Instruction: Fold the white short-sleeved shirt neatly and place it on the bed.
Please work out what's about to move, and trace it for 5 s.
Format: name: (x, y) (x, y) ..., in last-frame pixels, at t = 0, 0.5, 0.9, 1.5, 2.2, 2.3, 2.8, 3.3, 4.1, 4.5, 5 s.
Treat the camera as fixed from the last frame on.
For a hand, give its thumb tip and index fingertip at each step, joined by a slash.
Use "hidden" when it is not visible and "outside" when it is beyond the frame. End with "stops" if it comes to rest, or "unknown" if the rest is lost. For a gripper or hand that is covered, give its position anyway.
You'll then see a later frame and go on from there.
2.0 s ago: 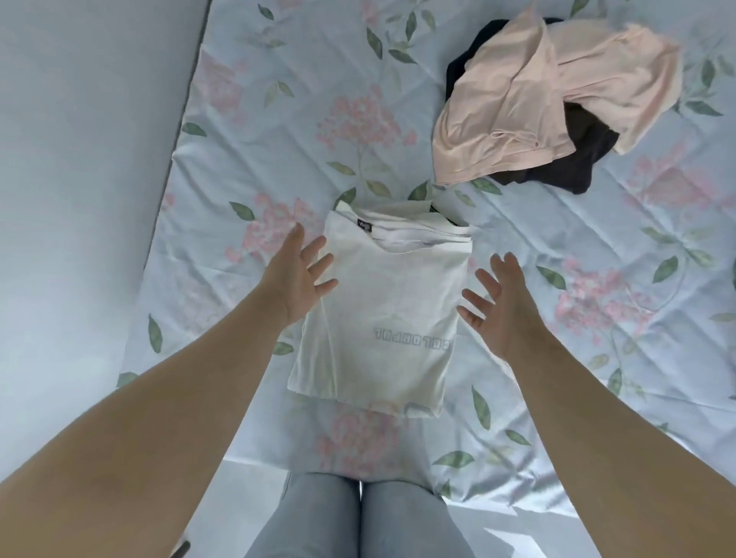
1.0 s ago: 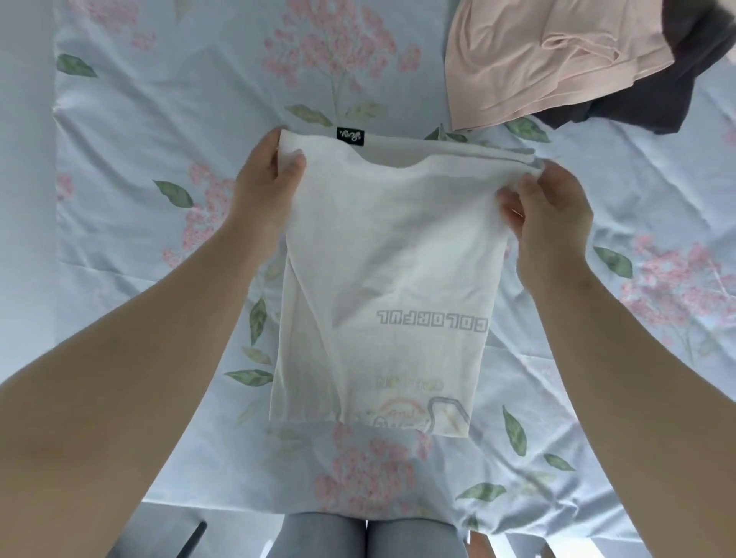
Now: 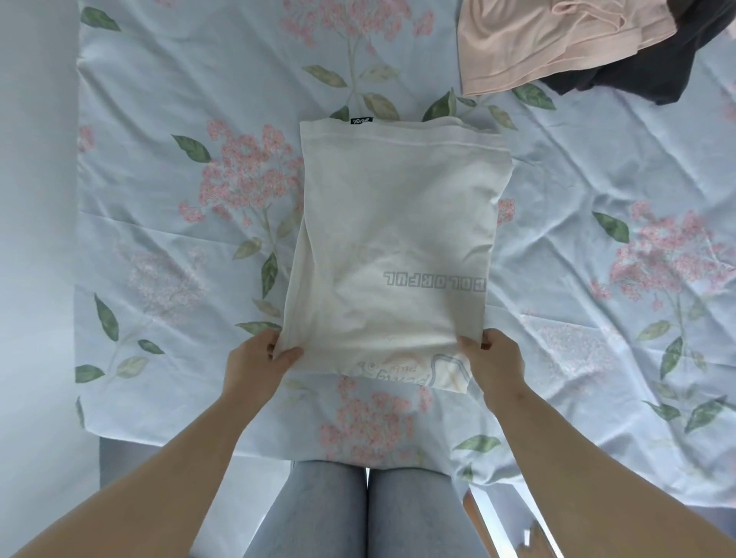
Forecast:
white short-sleeved shirt: (393, 253) (395, 250) (396, 229) (378, 359) (381, 359) (382, 358) (406, 378) hidden outside outside outside
left hand: (297, 346)/(286, 346) (341, 250)/(331, 236) (294, 190)/(305, 175) (313, 395)/(306, 387) (313, 336)/(278, 326) (322, 334)/(291, 328) (289, 324)/(302, 326) unknown
right hand: (463, 338)/(465, 347) (448, 257)/(454, 254) (507, 211)/(502, 193) (449, 414)/(454, 418) (447, 354)/(469, 353) (445, 345)/(462, 351) (534, 371)/(527, 385) unknown

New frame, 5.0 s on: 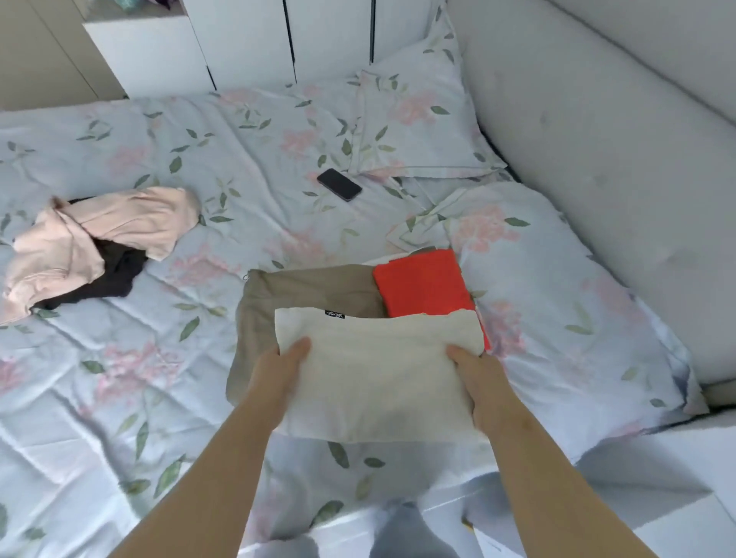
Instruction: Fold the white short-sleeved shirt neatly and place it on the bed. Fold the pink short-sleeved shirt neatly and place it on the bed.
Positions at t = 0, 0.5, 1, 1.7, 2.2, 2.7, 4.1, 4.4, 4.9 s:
white short-sleeved shirt: (379, 375) (370, 348) (326, 340) (317, 329) (317, 329) (317, 329) (317, 329) (317, 329) hidden
left hand: (309, 336)/(309, 340) (306, 310)/(303, 308) (285, 319)/(257, 295) (189, 317)/(167, 272) outside outside (15, 265)/(27, 269) (19, 272)/(24, 266) (46, 275)/(57, 269)
right hand: (445, 345)/(445, 345) (428, 306)/(427, 309) (359, 317)/(380, 298) (271, 290)/(269, 251) outside outside (80, 306)/(93, 286) (47, 287)/(58, 266) (88, 293)/(97, 274)

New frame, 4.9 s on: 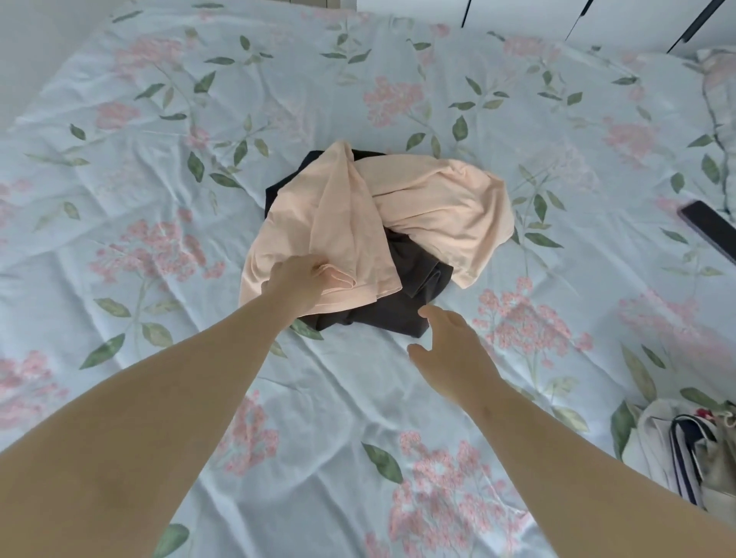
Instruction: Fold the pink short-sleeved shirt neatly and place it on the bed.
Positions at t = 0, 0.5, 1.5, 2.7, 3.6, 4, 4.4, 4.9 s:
pink short-sleeved shirt: (368, 224) (363, 153) hidden hidden hidden hidden hidden hidden
right hand: (416, 341)/(418, 303) (440, 124)/(467, 28) unknown

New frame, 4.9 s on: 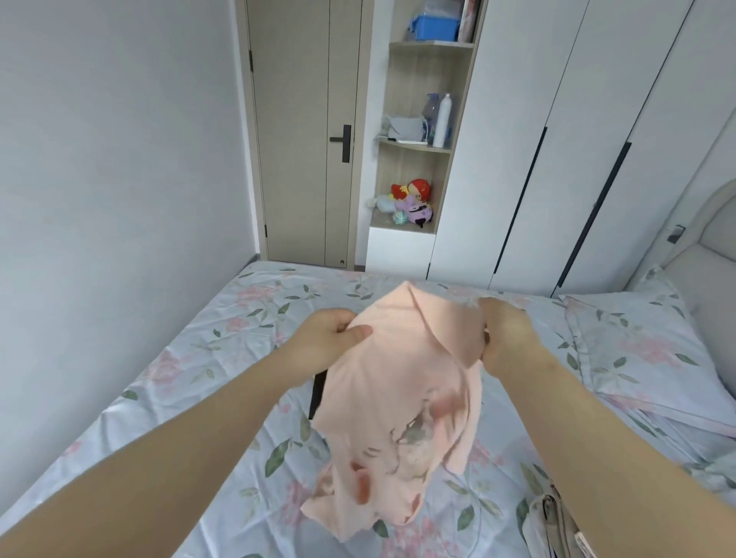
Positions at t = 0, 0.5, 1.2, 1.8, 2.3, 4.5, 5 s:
pink short-sleeved shirt: (397, 408) (361, 441) (384, 428) (396, 458) (279, 525) (330, 508) (315, 501)
left hand: (370, 326)/(367, 339) (358, 366)/(340, 361) (353, 372)/(344, 376) (298, 412)/(312, 373) (121, 344)/(133, 365) (232, 478)/(212, 485) (188, 455)/(185, 469)
right hand: (469, 307)/(467, 302) (426, 319)/(440, 321) (445, 308)/(445, 312) (536, 306)/(535, 316) (515, 359)/(500, 375) unknown

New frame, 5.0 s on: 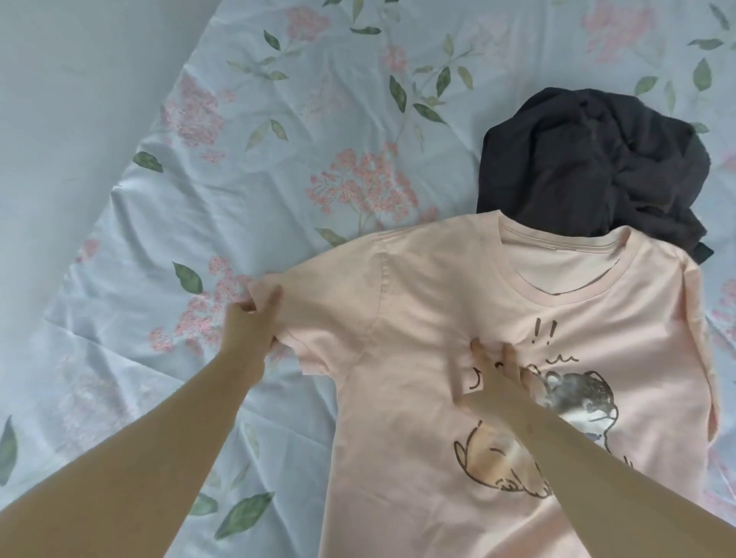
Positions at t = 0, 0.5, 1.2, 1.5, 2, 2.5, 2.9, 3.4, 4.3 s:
pink short-sleeved shirt: (517, 403) (511, 403) (482, 419) (520, 424) (503, 418) (504, 415) (550, 447) (485, 453) (514, 502)
left hand: (277, 290)/(275, 308) (291, 332)/(257, 313) (583, 412)/(554, 347) (571, 413)/(545, 346) (569, 411)/(563, 354) (584, 418)/(556, 352) (557, 403)/(526, 354) outside/(528, 520) outside/(521, 506)

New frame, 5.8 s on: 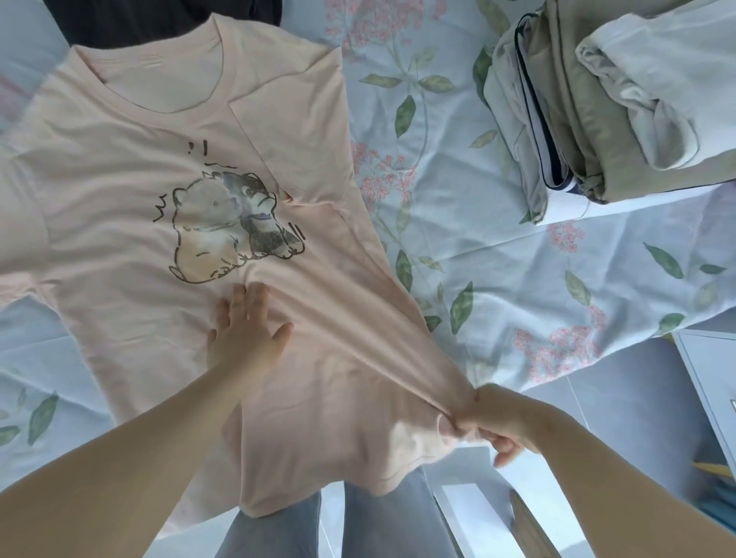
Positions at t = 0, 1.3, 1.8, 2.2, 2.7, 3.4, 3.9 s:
pink short-sleeved shirt: (236, 282) (247, 248) (246, 217) (231, 241) (216, 240) (169, 232) (200, 248)
left hand: (286, 318)/(254, 279) (269, 109)/(264, 92) (237, 8)/outside (208, 135)/(197, 104) outside (63, 220)/(35, 164) (84, 298)/(71, 322)
right hand: (464, 431)/(466, 439) (351, 94)/(361, 106) (357, 30)/(347, 20) (270, 113)/(267, 89) (116, 235)/(115, 204) (122, 228)/(121, 188) (82, 230)/(73, 225)

